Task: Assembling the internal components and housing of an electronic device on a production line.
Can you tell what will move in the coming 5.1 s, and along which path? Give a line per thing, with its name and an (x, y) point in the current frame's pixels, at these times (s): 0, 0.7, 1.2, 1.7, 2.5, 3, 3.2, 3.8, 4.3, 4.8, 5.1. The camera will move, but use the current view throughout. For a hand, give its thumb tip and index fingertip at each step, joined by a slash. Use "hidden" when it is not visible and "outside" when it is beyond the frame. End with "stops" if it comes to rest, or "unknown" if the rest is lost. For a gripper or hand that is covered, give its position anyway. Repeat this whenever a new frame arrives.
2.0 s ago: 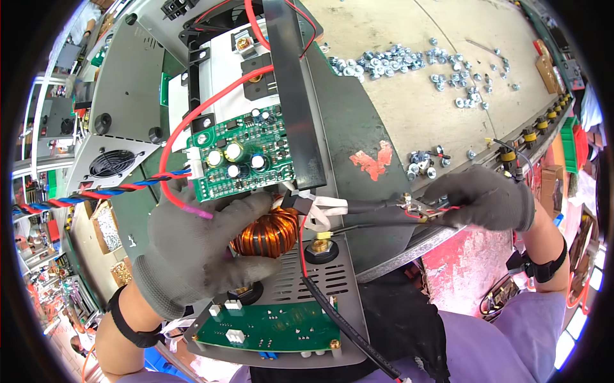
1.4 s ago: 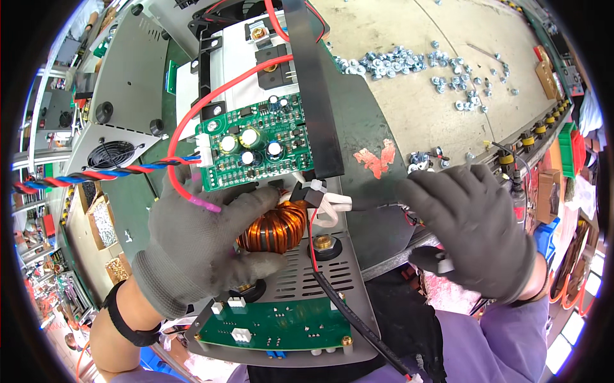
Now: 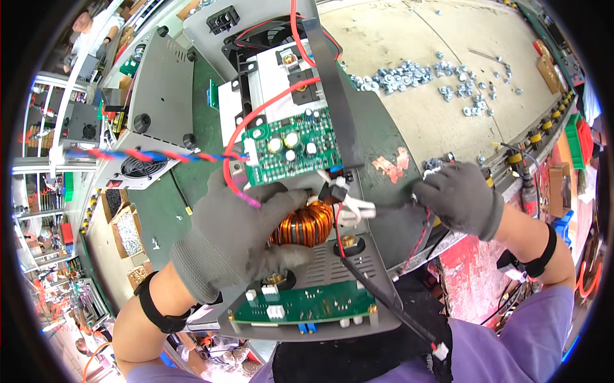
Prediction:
open grey metal device chassis with circuit boards: (293, 165) (284, 174) (273, 174) (255, 183) (259, 182) (256, 191) (259, 187) (264, 190) (255, 194) (262, 197) (251, 191)
copper toroidal coil with sleeved leads: (303, 224) (288, 233) (277, 224) (256, 235) (254, 254) (274, 246) (277, 243) (271, 240) (261, 238) (250, 240) (250, 240)
silver flange bolt: hidden hidden hidden hidden hidden (402, 171) (335, 236) hidden hidden hidden hidden
left hand: (300, 256)/(300, 198) (296, 266)/(282, 194) (292, 237)/(273, 185) (278, 276)/(240, 231) (266, 281)/(249, 246) (292, 279)/(280, 234) (298, 274)/(295, 217) (282, 267)/(273, 204) (285, 251)/(272, 205) (250, 276)/(237, 229) (275, 340)/(250, 306)
right hand: (434, 207)/(427, 195) (363, 230)/(343, 221) (338, 238)/(329, 229) (330, 256)/(316, 237) (349, 241)/(329, 226) (399, 178)/(392, 171) (349, 240)/(338, 229) (338, 252)/(319, 238) (310, 254)/(304, 237) (318, 253)/(301, 237) (309, 253)/(300, 244)

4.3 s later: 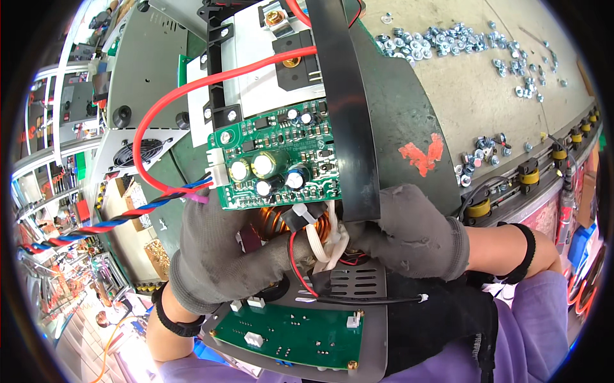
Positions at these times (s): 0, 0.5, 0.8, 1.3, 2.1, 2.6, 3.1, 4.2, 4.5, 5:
open grey metal device chassis with circuit boards: (288, 177) (297, 178) (287, 179) (286, 179) (303, 174) (314, 162) (387, 69) (464, 59) stops
copper toroidal coil with sleeved leads: (293, 224) (463, 141) stops
red and black power screwdriver: hidden hidden hidden hidden hidden hidden hidden (560, 209) (557, 212) (552, 219)
left hand: (325, 250)/(309, 187) (281, 279)/(264, 224) (310, 355)/(282, 319) (297, 342)/(273, 320) (302, 339)/(279, 320) (304, 332)/(301, 313) (369, 338)/(353, 291) (180, 214)/(172, 215) (159, 217)/(157, 214) (147, 210)/(142, 204)
right hand: (350, 245)/(346, 225) (360, 245)/(342, 225) (351, 244)/(339, 231) (353, 259)/(341, 239) (356, 243)/(353, 229) (358, 246)/(350, 233) (404, 234)/(390, 211) (555, 229)/(565, 219) (562, 187)/(564, 175) (577, 203)/(580, 188)

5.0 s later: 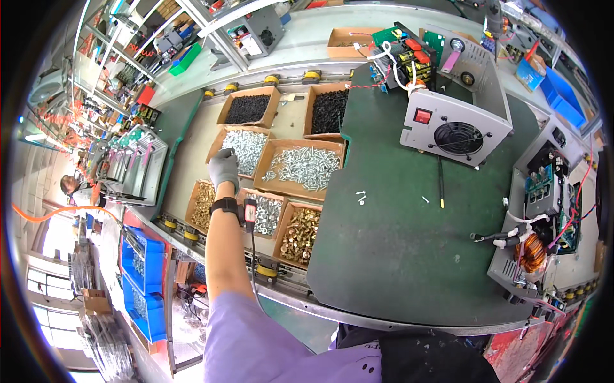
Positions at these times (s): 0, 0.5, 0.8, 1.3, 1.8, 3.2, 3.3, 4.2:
open grey metal device chassis with circuit boards: (547, 211) (547, 211) (547, 211) (528, 216) (516, 208) (510, 226) (510, 226) (510, 220)
copper toroidal coil with sleeved leads: (532, 252) (532, 252) (532, 252) (515, 245) (492, 237) stops
red and black power screwdriver: (537, 337) (534, 335) (556, 303) (562, 305) (585, 254) (470, 353) (471, 353) (508, 315)
small silver screw: hidden hidden (383, 217) (401, 252) (414, 280) (449, 311) (451, 312) (493, 271)
left hand: (232, 156)/(230, 148) (236, 158)/(239, 150) (382, 202)/(397, 198) (472, 267)/(476, 270) (416, 273)/(423, 272) (448, 304)/(452, 292) (451, 306)/(454, 293) (478, 258)/(500, 231)
right hand: (553, 336)/(559, 328) (562, 318)/(559, 298) (562, 313)/(545, 296) (551, 336)/(542, 309) (579, 274)/(571, 249) (459, 377)/(469, 346) (459, 377)/(470, 346) (494, 346)/(506, 308)

